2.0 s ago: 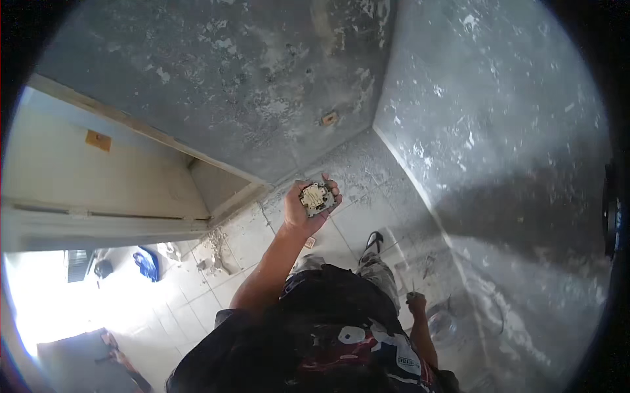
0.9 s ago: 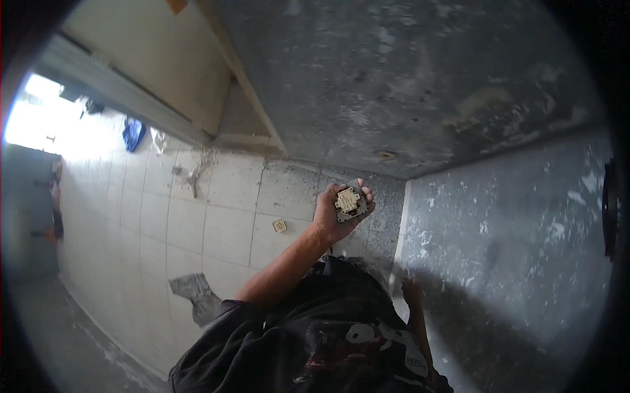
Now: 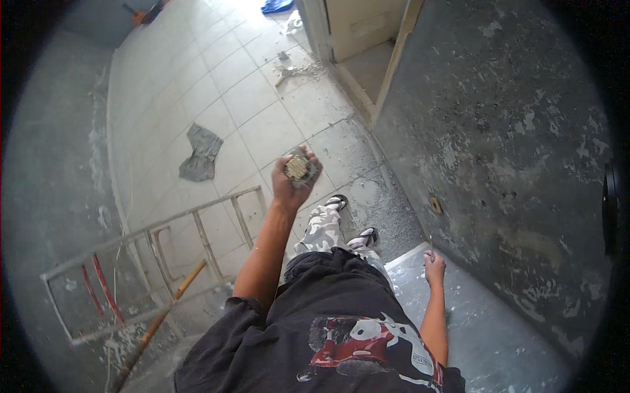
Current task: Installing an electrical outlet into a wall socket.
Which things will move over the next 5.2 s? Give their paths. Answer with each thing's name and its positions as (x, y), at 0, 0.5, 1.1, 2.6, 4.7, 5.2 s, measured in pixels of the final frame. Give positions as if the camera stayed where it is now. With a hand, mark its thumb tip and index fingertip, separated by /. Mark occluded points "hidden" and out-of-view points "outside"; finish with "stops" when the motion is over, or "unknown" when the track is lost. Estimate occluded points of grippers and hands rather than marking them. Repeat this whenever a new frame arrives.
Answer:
square gray and cream socket module: (299, 168) (335, 173) (340, 171) (411, 142) (380, 145) (367, 143)
slim tester screwdriver: (431, 251) (428, 259) (413, 247) hidden hidden hidden
left hand: (290, 157)/(302, 148) (326, 159)/(341, 152) (335, 159)/(354, 156) (413, 112)/(436, 123) (379, 123)/(397, 131) (362, 123)/(384, 127)
right hand: (426, 256)/(427, 253) (420, 262)/(421, 260) (406, 253)/(407, 251) unknown

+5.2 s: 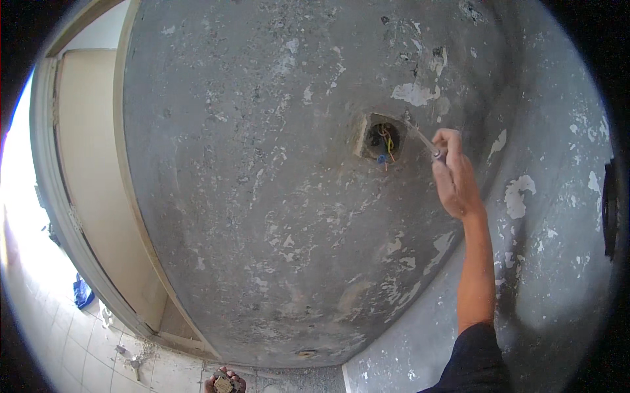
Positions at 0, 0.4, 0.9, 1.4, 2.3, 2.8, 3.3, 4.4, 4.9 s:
square gray and cream socket module: (224, 384) (228, 381) (229, 381) (231, 378) (228, 383) (233, 379) (232, 381) (238, 376) (248, 378)
slim tester screwdriver: (425, 140) (413, 149) (410, 150) (428, 151) (416, 153) (415, 150) (423, 148) (417, 139) (401, 138)
left hand: (209, 377)/(221, 368) (210, 371)/(222, 363) (214, 371)/(226, 364) (216, 369)/(227, 362) (213, 373)/(226, 365) (218, 369)/(229, 362) (216, 371)/(229, 364) (225, 366)/(239, 361) (235, 367)/(247, 362)
right hand: (428, 160)/(428, 145) (427, 160)/(425, 150) (422, 159)/(417, 151) (442, 153)/(431, 148) (426, 159)/(420, 149) (426, 161)/(420, 149) (436, 157)/(432, 143) (422, 147)/(424, 138) (408, 141)/(415, 137)

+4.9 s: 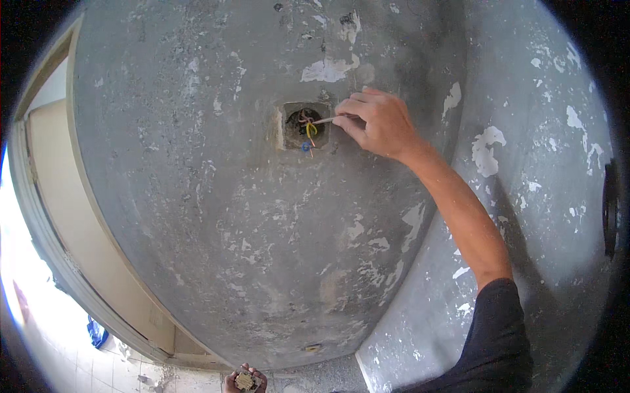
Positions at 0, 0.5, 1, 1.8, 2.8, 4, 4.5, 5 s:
square gray and cream socket module: (246, 381) (239, 388) (232, 392) (231, 389) (235, 388) outside outside outside
slim tester screwdriver: (333, 119) (330, 120) (332, 127) (335, 114) (334, 119) (358, 113) (317, 135) (328, 137)
yellow-green wire: (310, 129) (310, 129) (310, 129) (310, 129) (310, 129) (310, 129) (319, 139) (319, 136)
left hand: (232, 372)/(243, 366) (222, 382)/(232, 373) (219, 390)/(226, 379) (219, 384)/(226, 374) (223, 385)/(231, 375) outside/(220, 382) (217, 392)/(226, 382) outside/(215, 388)
right hand: (341, 120)/(349, 114) (340, 120)/(340, 114) (338, 129)/(348, 126) (341, 113)/(355, 112) (339, 119)/(352, 120) (350, 116)/(353, 111) (329, 129)/(317, 122) (332, 133)/(320, 127)

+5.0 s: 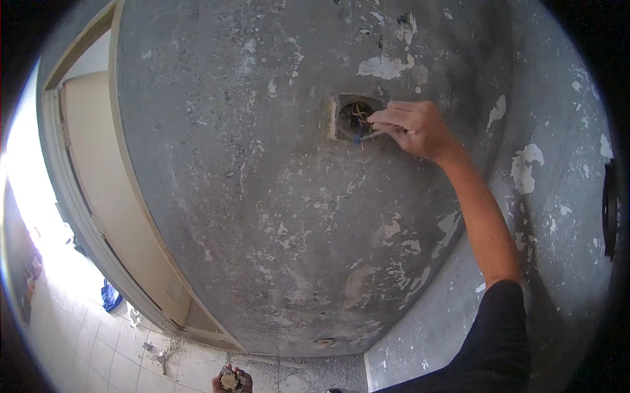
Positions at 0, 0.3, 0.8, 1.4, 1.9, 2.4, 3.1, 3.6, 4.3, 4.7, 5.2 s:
square gray and cream socket module: (230, 380) (235, 378) (238, 377) (241, 378) (233, 384) (227, 371) (249, 360) (246, 374) (245, 365) (258, 335) (264, 324)
slim tester screwdriver: (378, 133) (373, 120) (377, 113) (369, 117) (399, 126) (354, 154) (421, 124) (386, 125) (366, 76) (379, 76) (365, 80)
yellow-green wire: (370, 131) (369, 132) (371, 128) (368, 127) (375, 118) (363, 121) (351, 131) stops
brown wire: (359, 113) (359, 113) (359, 113) (359, 113) (359, 113) (359, 113) (359, 113) (361, 110) (328, 88) (340, 95) (332, 100)
left hand: (216, 374)/(223, 366) (220, 372)/(228, 365) (226, 371)/(235, 364) (227, 372)/(237, 365) (218, 379)/(228, 371) (213, 368)/(221, 360) (236, 352)/(247, 347) (231, 368)/(242, 361) (231, 358)/(241, 351) (243, 323)/(256, 316) (244, 311)/(261, 298)
right hand: (382, 129)/(371, 122) (372, 124)/(368, 115) (373, 128)/(384, 115) (373, 126)/(388, 128) (396, 133)/(405, 130) (360, 145)/(370, 143) (407, 117)/(407, 112) (369, 119)/(369, 110) (333, 90)/(332, 90) (355, 99)/(343, 94) (337, 92)/(328, 98)

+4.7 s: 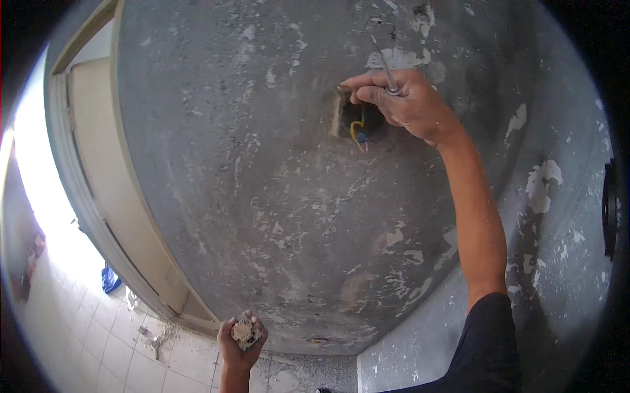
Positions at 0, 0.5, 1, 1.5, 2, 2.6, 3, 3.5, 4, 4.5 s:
square gray and cream socket module: (245, 333) (248, 325) (246, 261) (219, 276) (276, 213) (276, 128) (274, 103) (275, 98) (255, 105) (246, 107)
slim tester screwdriver: (386, 69) (370, 73) (366, 55) (362, 76) (373, 60) (340, 62) (322, 72) (312, 78) (315, 74) (344, 91)
brown wire: (342, 88) (332, 92) (331, 92) (335, 96) (338, 96) (314, 86) (307, 92) (302, 96) (301, 85) (318, 81)
left hand: (231, 320)/(245, 314) (229, 311)/(247, 299) (221, 242)/(248, 223) (201, 257)/(222, 243) (244, 192)/(287, 179) (213, 107)/(276, 88) (237, 97)/(263, 66) (282, 81)/(267, 65) (230, 87)/(269, 70) (217, 91)/(266, 71)
right hand: (358, 93)/(346, 87) (338, 84)/(329, 91) (351, 87)/(336, 84) (340, 96)/(332, 101) (353, 91)/(344, 95) (338, 91)/(324, 86) (329, 98)/(320, 90) (324, 100)/(317, 90) (324, 93)/(313, 80) (336, 95)/(326, 70)

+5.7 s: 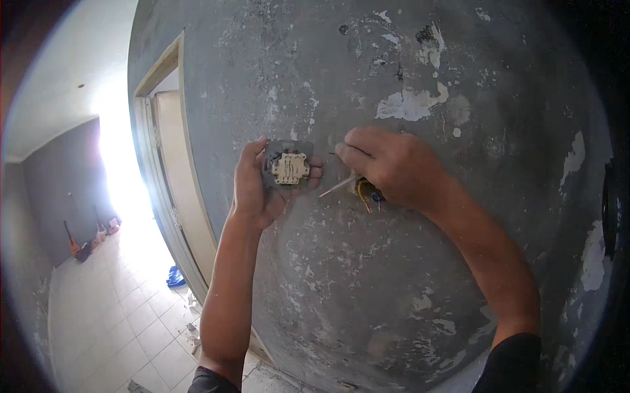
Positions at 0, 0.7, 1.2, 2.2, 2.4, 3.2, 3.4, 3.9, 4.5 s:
square gray and cream socket module: (288, 166) (257, 245) (241, 368) outside outside outside stops
slim tester screwdriver: (341, 184) (375, 185) (338, 308) outside outside outside stops
left hand: (255, 136)/(302, 148) (220, 244)/(257, 229) (226, 367)/(240, 361) outside outside outside stops
right hand: (357, 162)/(352, 153) (379, 159)/(357, 149) (319, 313)/(308, 298) outside outside outside stops

